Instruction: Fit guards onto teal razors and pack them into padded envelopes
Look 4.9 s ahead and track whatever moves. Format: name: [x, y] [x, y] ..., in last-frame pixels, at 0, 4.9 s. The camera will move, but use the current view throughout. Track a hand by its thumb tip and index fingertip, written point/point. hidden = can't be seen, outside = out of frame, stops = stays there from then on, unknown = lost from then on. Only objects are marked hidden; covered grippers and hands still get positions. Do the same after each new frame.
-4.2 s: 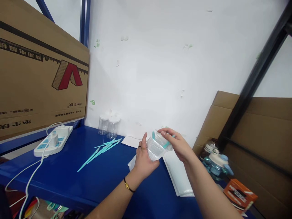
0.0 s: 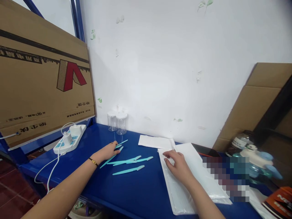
pile of teal razors: [124, 160] [124, 150]

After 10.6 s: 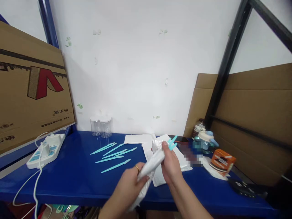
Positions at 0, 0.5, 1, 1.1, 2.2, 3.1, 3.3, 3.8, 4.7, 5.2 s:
crumpled white padded envelope: [148, 172] [110, 151] [101, 143] [100, 140] [109, 143] [110, 144] [110, 145] [112, 147] [107, 145] [109, 146]
bunch of teal razors: [172, 144] [129, 150] [124, 151] [123, 150] [125, 145] [127, 143] [127, 144] [127, 147] [127, 146] [123, 142]
left hand: [148, 177]/[149, 173] [103, 152]/[105, 148] [97, 135]/[100, 134] [97, 130]/[100, 131] [103, 130]/[106, 133] [104, 136]/[108, 138] [104, 137]/[105, 139] [106, 135]/[108, 137] [120, 148]/[120, 147] [118, 144]/[116, 144]
right hand: [164, 142]/[159, 141] [132, 145]/[129, 146] [132, 146]/[128, 146] [132, 147]/[128, 147] [127, 146]/[126, 148] [127, 145]/[124, 143] [124, 146]/[122, 146] [126, 148]/[125, 148] [125, 152]/[125, 150] [126, 151]/[128, 148]

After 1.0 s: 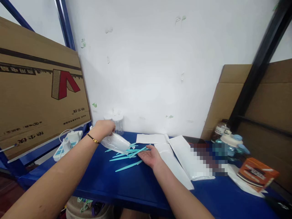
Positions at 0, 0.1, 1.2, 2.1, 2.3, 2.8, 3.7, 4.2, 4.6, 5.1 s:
crumpled white padded envelope: [114, 142] [114, 138] [122, 142] [123, 143] [123, 144] [124, 146] [120, 144] [122, 145] [120, 145] [124, 142]
bunch of teal razors: [137, 151] [136, 150] [137, 145] [139, 144] [139, 144] [140, 147] [140, 146] [135, 142] [137, 142] [138, 143]
left hand: [110, 134]/[113, 133] [111, 129]/[113, 129] [116, 129]/[118, 131] [117, 135]/[121, 137] [117, 135]/[118, 138] [119, 134]/[121, 136] [133, 148]/[133, 147] [131, 144]/[129, 144] [135, 144]/[135, 146] [120, 143]/[129, 138]
right hand: [145, 146]/[140, 146] [145, 147]/[141, 147] [140, 147]/[139, 148] [139, 145]/[136, 143] [137, 146]/[135, 146] [139, 148]/[137, 148] [138, 152]/[138, 150] [139, 152]/[141, 148] [135, 144]/[137, 147] [141, 142]/[140, 143]

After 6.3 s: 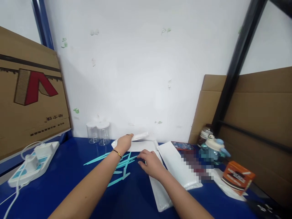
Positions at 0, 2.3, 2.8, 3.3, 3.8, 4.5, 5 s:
crumpled white padded envelope: [132, 139] [140, 144] stops
pile of teal razors: [120, 164] [120, 164] [116, 168] [123, 165] [126, 162] [121, 167] [108, 171]
small bundle of teal razors: hidden hidden hidden [135, 173] [147, 160] [134, 155] [144, 151]
left hand: [129, 140]/[133, 135] [107, 154]/[100, 150] [117, 181]/[117, 154] [123, 176]/[121, 157] [122, 169]/[122, 166] [131, 156]/[128, 159] [138, 144]/[141, 143]
right hand: [140, 162]/[137, 158] [179, 194]/[171, 186] [125, 171]/[124, 171] [137, 163]/[138, 155] [145, 151]/[143, 148] [137, 158]/[136, 157] [141, 154]/[139, 151]

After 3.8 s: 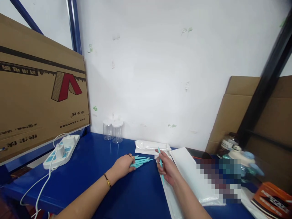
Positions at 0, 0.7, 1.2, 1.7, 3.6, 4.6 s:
pile of teal razors: [139, 162] [135, 166] [123, 168] [139, 165] [134, 164] [140, 160]
small bundle of teal razors: [161, 163] [147, 156] [158, 153] [171, 154] hidden [164, 163]
left hand: [134, 168]/[134, 165] [144, 156]/[141, 159] [152, 146]/[154, 145] [142, 162]/[141, 158] [125, 179]/[127, 174] [142, 156]/[139, 161]
right hand: [159, 153]/[156, 150] [150, 159]/[149, 158] [155, 156]/[153, 153] [168, 147]/[165, 156] unknown

